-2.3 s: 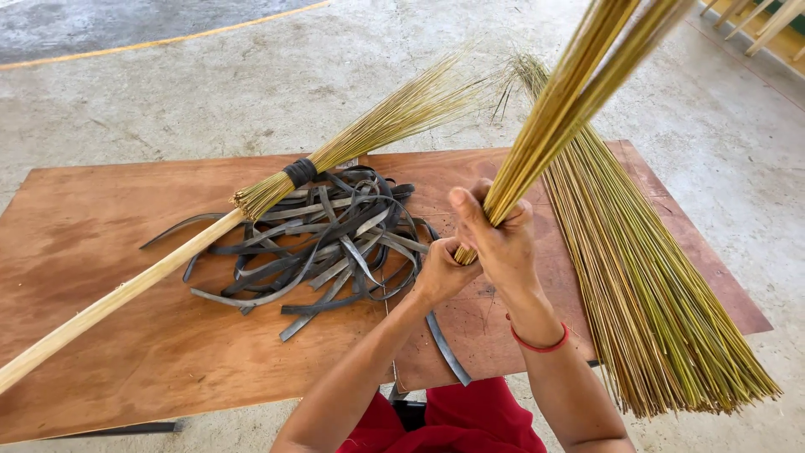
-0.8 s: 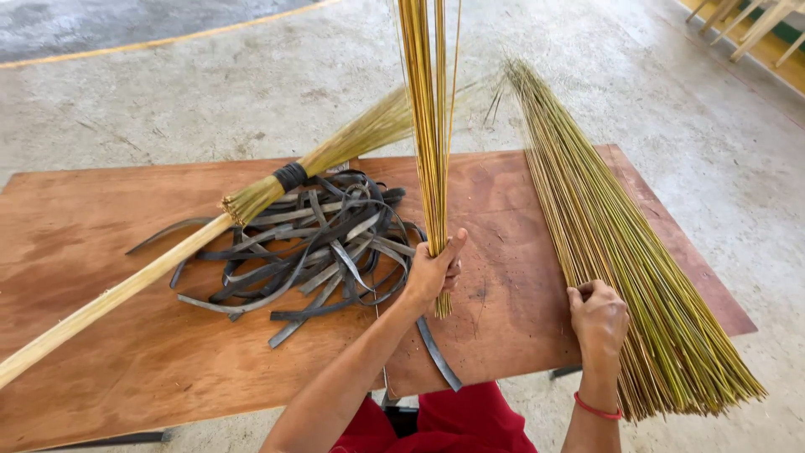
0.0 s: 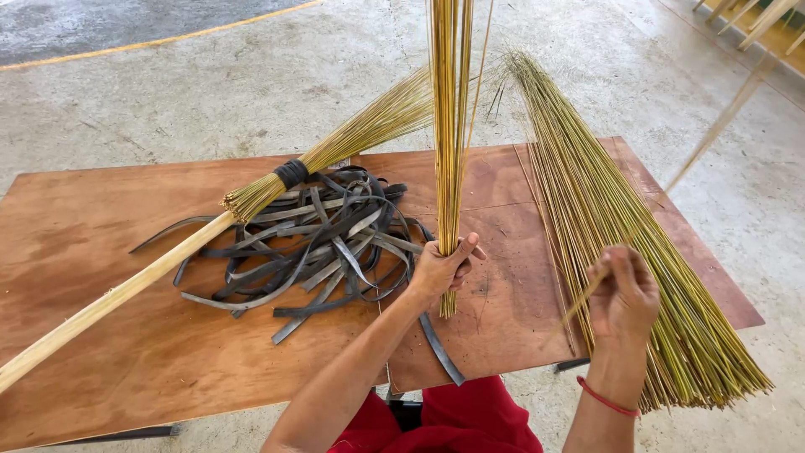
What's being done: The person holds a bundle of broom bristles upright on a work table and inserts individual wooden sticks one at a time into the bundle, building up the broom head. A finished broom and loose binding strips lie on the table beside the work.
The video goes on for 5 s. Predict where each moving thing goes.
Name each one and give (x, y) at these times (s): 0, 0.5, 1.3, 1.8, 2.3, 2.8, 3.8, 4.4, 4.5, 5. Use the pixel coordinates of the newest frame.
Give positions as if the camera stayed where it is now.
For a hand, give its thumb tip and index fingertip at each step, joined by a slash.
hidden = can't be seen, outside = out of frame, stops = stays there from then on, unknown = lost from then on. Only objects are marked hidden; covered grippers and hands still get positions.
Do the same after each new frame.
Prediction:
gathered bundle of broom sticks: (449, 126) (465, 129) (449, 129) (329, 123) (407, 125) (409, 125) (420, 128) (418, 124) (425, 123) (452, 126)
few thin broom sticks: (698, 151) (532, 123) hidden hidden hidden hidden hidden hidden hidden hidden
few thin broom sticks: hidden hidden hidden hidden hidden hidden (598, 223) (705, 181) (680, 148) (620, 137)
left hand: (475, 237)/(480, 262) (490, 258)/(490, 258) (474, 237)/(475, 256) (441, 220)/(449, 232) (467, 238)/(474, 253) (452, 225)/(448, 254) (458, 226)/(450, 257) (459, 227)/(452, 255) (458, 227)/(452, 256) (474, 239)/(465, 259)
right hand: (619, 250)/(619, 250) (496, 216)/(499, 211) (490, 211)/(491, 203) (510, 279)/(473, 274) (494, 260)/(468, 256) (559, 282)/(586, 282) (621, 279)/(626, 283) (656, 249)/(653, 248) (626, 244)/(624, 243) (538, 232)/(534, 229)

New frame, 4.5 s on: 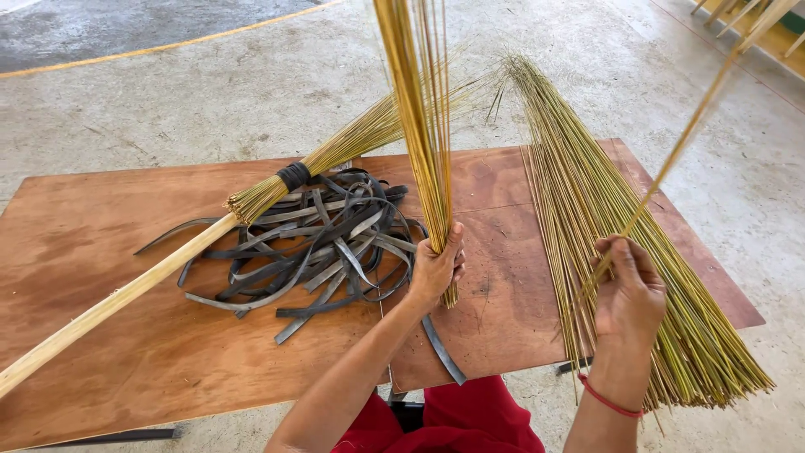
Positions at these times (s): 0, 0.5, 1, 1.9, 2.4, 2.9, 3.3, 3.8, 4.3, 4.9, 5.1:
gathered bundle of broom sticks: (425, 126) (451, 128) (495, 122) (513, 113) (527, 116) (583, 126) (571, 115) (541, 116) (442, 131) (448, 134) (451, 133)
few thin broom sticks: (679, 148) (619, 138) (527, 153) hidden hidden hidden hidden hidden hidden hidden hidden
left hand: (459, 228)/(452, 258) (475, 240)/(465, 260) (494, 275)/(475, 268) (473, 263)/(466, 269) (470, 260)/(469, 266) (501, 270)/(487, 285) (495, 282)/(489, 271) (478, 271)/(474, 279) (470, 234)/(452, 262) (476, 237)/(455, 266) (477, 238)/(457, 266)
right hand: (626, 245)/(624, 244) (538, 233)/(535, 230) (489, 235)/(486, 226) (440, 223)/(450, 235) (441, 227)/(456, 243) (507, 245)/(512, 210) (468, 216)/(471, 215) (456, 205)/(465, 232) (546, 282)/(567, 283) (563, 301)/(577, 304) (559, 299)/(575, 303)

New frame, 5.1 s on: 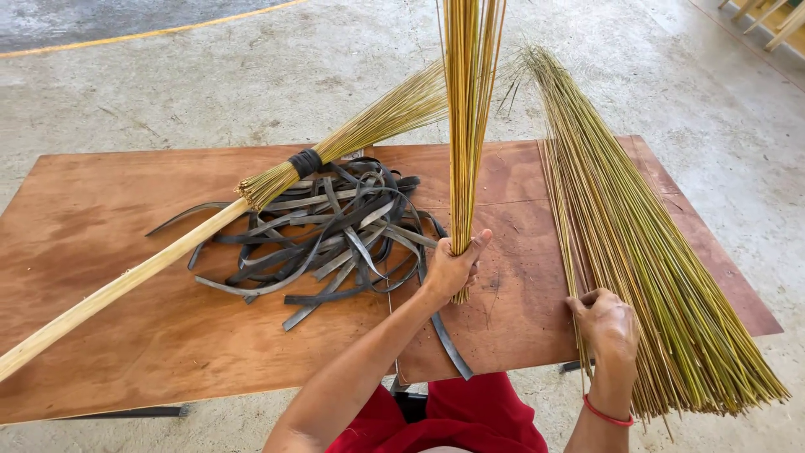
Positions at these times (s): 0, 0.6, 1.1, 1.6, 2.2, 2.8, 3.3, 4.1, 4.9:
gathered bundle of broom sticks: (467, 126) (461, 125) (463, 125) (467, 123) (498, 112) (493, 117) (554, 115) (573, 125) (609, 123)
few thin broom sticks: hidden (606, 242) (688, 236) (718, 230) (622, 147) (564, 131) hidden hidden hidden
left hand: (488, 234)/(467, 262) (486, 233)/(465, 261) (487, 233)/(464, 261) (487, 234)/(484, 265) (493, 237)/(500, 257) (488, 233)/(499, 241) (492, 247)/(493, 255) (508, 289)/(493, 291) (496, 274)/(488, 274)
right hand: (569, 300)/(585, 304) (622, 298)/(627, 303) (685, 302)/(675, 301) (658, 262)/(652, 258) (523, 244)/(521, 236) (495, 239)/(494, 230) (494, 238)/(495, 228) (491, 236)/(487, 207) (478, 215)/(482, 241)

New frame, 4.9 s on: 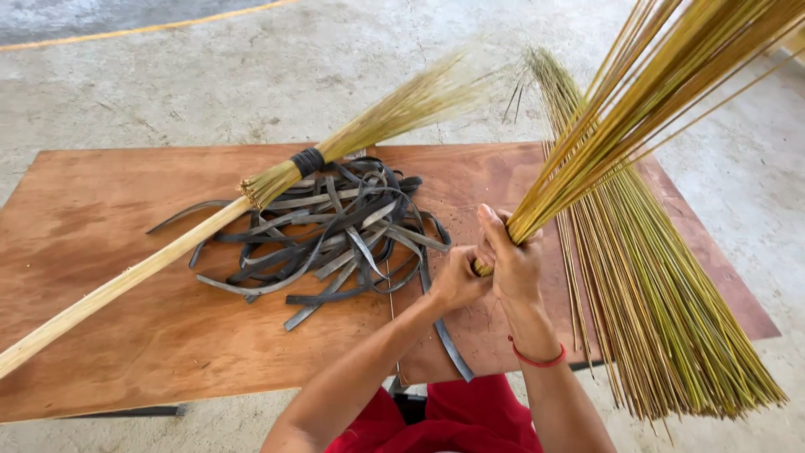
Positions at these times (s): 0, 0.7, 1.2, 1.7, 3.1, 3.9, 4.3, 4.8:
gathered bundle of broom sticks: (616, 126) (610, 124) (523, 118) (480, 123) (489, 117) (542, 112) (498, 114) (495, 118)
left hand: (500, 274)/(492, 275) (501, 262)/(489, 258) (500, 238)/(472, 268) (486, 229)/(467, 262) (489, 234)/(486, 260) (497, 246)/(502, 251) (491, 237)/(486, 262) (497, 247)/(484, 263)
right hand: (484, 215)/(487, 241) (484, 202)/(488, 231) (544, 237)/(561, 215) (584, 304)/(599, 308) (572, 248)/(570, 242) (481, 270)/(486, 256) (476, 279)/(475, 266) (465, 285)/(471, 271)

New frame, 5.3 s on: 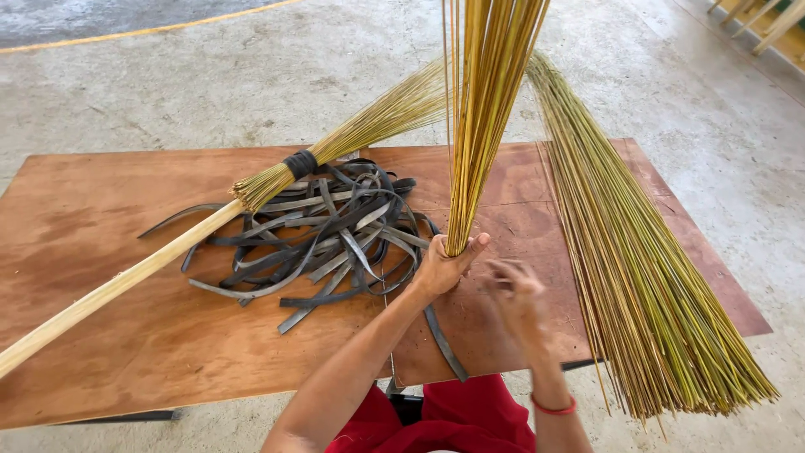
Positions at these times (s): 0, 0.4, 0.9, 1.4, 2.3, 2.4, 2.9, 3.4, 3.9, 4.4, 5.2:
gathered bundle of broom sticks: (482, 116) (495, 114) (486, 114) (483, 113) (470, 120) (475, 122) (489, 120) (414, 114) (475, 121) (500, 123) (461, 120)
few thin broom sticks: hidden hidden hidden (604, 239) (651, 160) (612, 157) hidden hidden hidden hidden hidden
left hand: (486, 239)/(466, 267) (488, 237)/(462, 268) (487, 236)/(463, 267) (486, 236)/(461, 267) (493, 245)/(497, 265) (502, 260)/(506, 262) (496, 255)/(497, 259) (478, 231)/(487, 247) (490, 260)/(476, 274) (489, 248)/(469, 274) (480, 238)/(457, 267)
right hand: (483, 278)/(489, 264) (584, 298)/(612, 295) (590, 294)/(603, 301) (618, 293)/(625, 299) (603, 261)/(595, 260) (558, 248)/(549, 245) (494, 225)/(487, 212) (470, 273)/(475, 247) (461, 289)/(459, 277) (493, 281)/(500, 262) (581, 298)/(601, 304)

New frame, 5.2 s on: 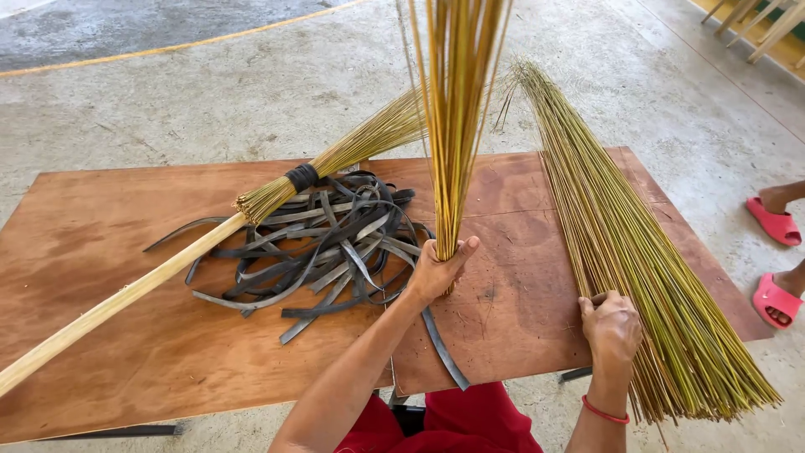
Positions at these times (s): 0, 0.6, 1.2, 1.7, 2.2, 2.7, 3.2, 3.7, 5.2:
gathered bundle of broom sticks: (454, 126) (463, 124) (465, 126) (458, 126) (448, 128) (470, 126) (522, 119) (634, 128) (494, 121)
few thin broom sticks: hidden (600, 243) (613, 232) (650, 224) (722, 231) (641, 153) hidden hidden hidden
left hand: (477, 241)/(454, 270) (478, 242)/(455, 272) (478, 242)/(455, 272) (476, 239)/(453, 269) (473, 236)/(451, 266) (483, 249)/(484, 263) (492, 269)/(480, 269) (494, 278)/(485, 272) (487, 250)/(464, 280)
right hand: (580, 299)/(600, 305) (608, 297)/(613, 303) (621, 288)/(619, 291) (653, 288)/(643, 292) (677, 271)/(665, 274) (564, 236)/(566, 227) (483, 249)/(487, 236) (464, 244)/(471, 240) (577, 288)/(604, 289)

